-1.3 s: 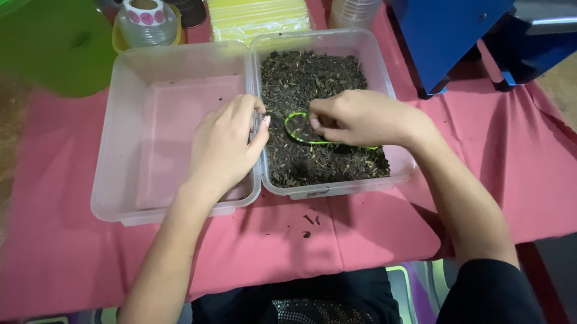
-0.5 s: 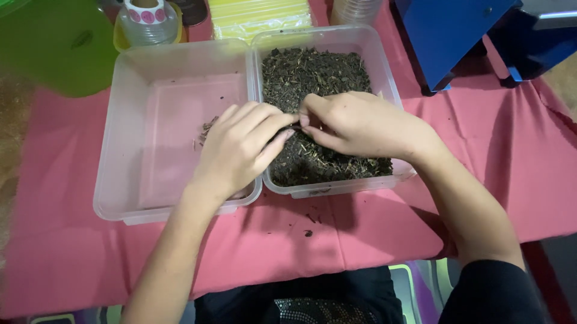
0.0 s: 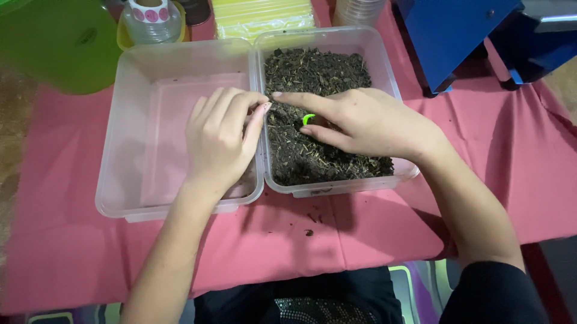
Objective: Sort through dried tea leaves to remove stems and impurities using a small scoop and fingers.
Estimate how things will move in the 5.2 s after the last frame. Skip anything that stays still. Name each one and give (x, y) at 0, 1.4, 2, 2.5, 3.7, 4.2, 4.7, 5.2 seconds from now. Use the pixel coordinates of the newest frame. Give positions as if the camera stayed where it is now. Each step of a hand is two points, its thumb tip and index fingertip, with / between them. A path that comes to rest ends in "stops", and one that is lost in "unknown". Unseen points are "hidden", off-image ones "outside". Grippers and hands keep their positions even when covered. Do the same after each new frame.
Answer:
small green plastic scoop: (308, 120) (308, 120) (308, 120) (339, 134) (337, 45) (325, 46) hidden hidden
thin dried tea stem: hidden (288, 99) (266, 98) hidden hidden hidden hidden hidden
left hand: (263, 103)/(262, 105) (266, 104)/(264, 109) (247, 105)/(246, 111) (240, 104)/(228, 128) (247, 97)/(232, 126) (246, 96)/(232, 126) (247, 100)/(233, 126) (248, 101)/(233, 126)
right hand: (308, 130)/(277, 96) (301, 102)/(313, 100) (325, 112)/(351, 113) (347, 148)/(351, 139) (365, 43)/(357, 33) (356, 63)/(335, 38) (338, 97)/(339, 108) (343, 103)/(351, 116)

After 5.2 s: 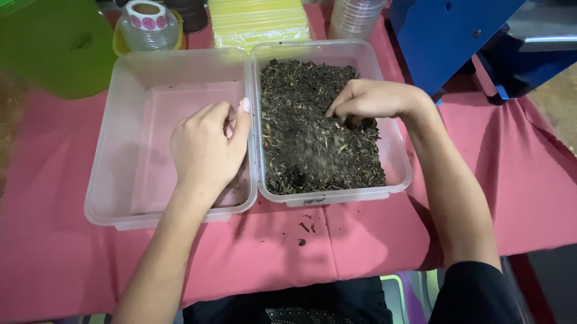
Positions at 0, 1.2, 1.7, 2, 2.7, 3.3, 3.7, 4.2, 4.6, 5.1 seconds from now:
small green plastic scoop: hidden (313, 114) (324, 101) (320, 99) (343, 52) (331, 103) (316, 119) (324, 92) (341, 139) (341, 143)
right hand: (338, 115)/(345, 128) (352, 92)/(333, 100) (354, 92)/(333, 101) (347, 92)/(329, 94) (368, 62)/(362, 46) (339, 100)/(338, 99) (328, 113)/(316, 113) (346, 88)/(336, 77) (364, 121)/(371, 128) (362, 124)/(364, 130)

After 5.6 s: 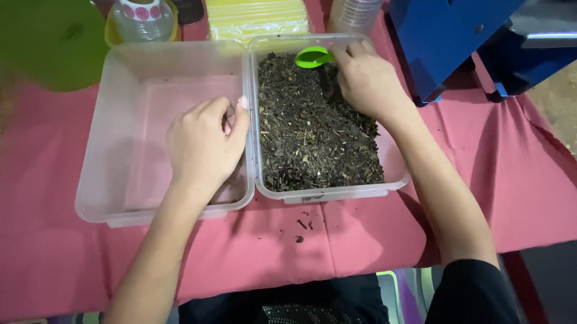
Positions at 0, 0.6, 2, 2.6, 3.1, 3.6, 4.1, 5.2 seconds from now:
small green plastic scoop: (316, 58) (309, 71) (297, 96) (297, 94) (290, 99) (280, 111) (281, 115) (343, 49)
left hand: (240, 104)/(226, 132) (241, 104)/(226, 133) (245, 110)/(238, 116) (247, 109)/(239, 104) (252, 115)/(249, 109) (259, 128)/(257, 124) (261, 133)/(257, 129) (235, 127)/(227, 123)
right hand: (344, 72)/(330, 46) (334, 85)/(329, 78) (333, 91)/(312, 101) (329, 91)/(318, 100) (328, 97)/(310, 106) (314, 108)/(298, 118) (313, 111)/(296, 121) (360, 60)/(361, 46)

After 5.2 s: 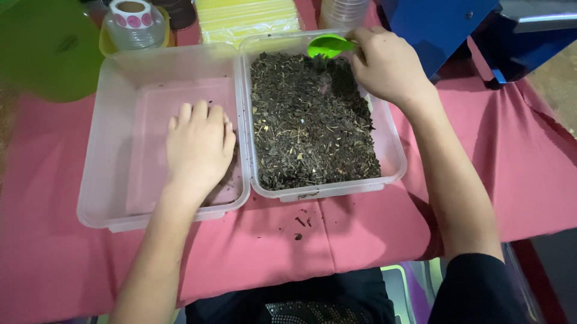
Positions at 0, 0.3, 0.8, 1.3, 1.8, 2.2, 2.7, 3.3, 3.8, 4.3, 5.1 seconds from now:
small green plastic scoop: (332, 45) (323, 47) (307, 82) (333, 101) (327, 101) (328, 91) (333, 44) (279, 77) (320, 86) (346, 99) (326, 170)
left hand: (228, 128)/(220, 125) (249, 125)/(246, 116) (249, 125)/(256, 115) (252, 126)/(258, 121) (269, 143)/(271, 134) (272, 145)/(272, 133) (270, 142)/(272, 131) (244, 137)/(262, 114) (239, 136)/(257, 109) (242, 136)/(256, 112) (240, 133)/(253, 109)
right hand: (349, 55)/(350, 40) (350, 57)/(339, 40) (335, 86)/(308, 76) (342, 99)/(327, 102) (349, 97)/(321, 98) (361, 85)/(332, 80) (362, 50)/(346, 31) (309, 98)/(289, 72) (349, 84)/(328, 76) (373, 92)/(363, 82) (360, 155)/(343, 164)

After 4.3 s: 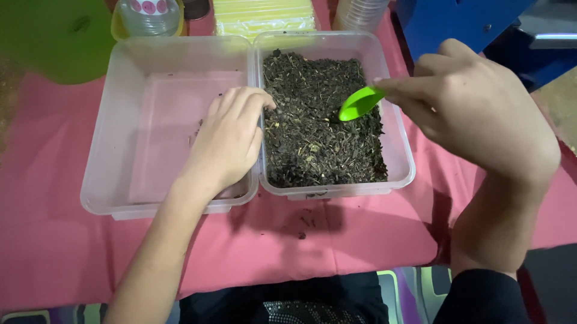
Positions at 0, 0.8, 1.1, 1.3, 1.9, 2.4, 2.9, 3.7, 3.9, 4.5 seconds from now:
small green plastic scoop: (362, 102) (337, 172) (330, 159) (323, 122) (368, 132) (376, 152) (349, 110) (380, 147) (376, 150) (364, 160)
left hand: (254, 132)/(270, 109) (252, 129)/(268, 105) (251, 129)/(269, 105) (251, 131)/(270, 105) (251, 131)/(271, 107) (259, 132)/(281, 106) (248, 134)/(271, 106) stops
right hand: (391, 97)/(381, 86) (372, 159)/(354, 167) (353, 140)/(350, 153) (346, 109)/(346, 114) (399, 135)/(386, 122) (416, 152)/(392, 141) (374, 108)/(359, 104) (400, 156)/(408, 183) (403, 177)/(412, 185) (375, 149)/(361, 159)

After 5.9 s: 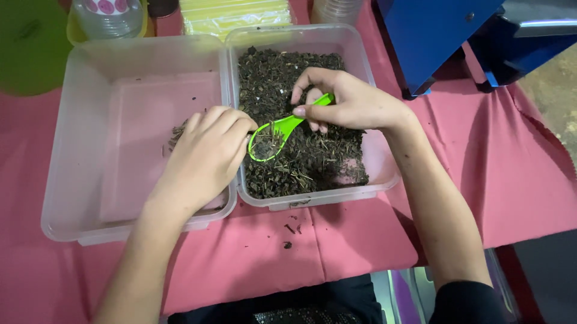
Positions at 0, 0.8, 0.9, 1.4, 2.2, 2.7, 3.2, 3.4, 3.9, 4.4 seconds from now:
small green plastic scoop: (282, 130) (293, 124) stops
left hand: (249, 140)/(253, 130) (253, 145)/(256, 123) (256, 145)/(256, 123) (257, 148)/(257, 135) (255, 134)/(253, 131) (257, 133)/(251, 131) (258, 131)/(250, 129) (255, 130)/(249, 131) (252, 132)/(244, 131) (246, 124)/(250, 114)
right hand: (296, 113)/(296, 105) (295, 110)/(294, 97) (291, 120)/(288, 109) (292, 126)/(287, 113) (281, 133)/(292, 127) (284, 132)/(292, 129) (286, 132)/(294, 128) (288, 131)/(295, 126) (300, 115)/(299, 104) (290, 93)/(292, 80)

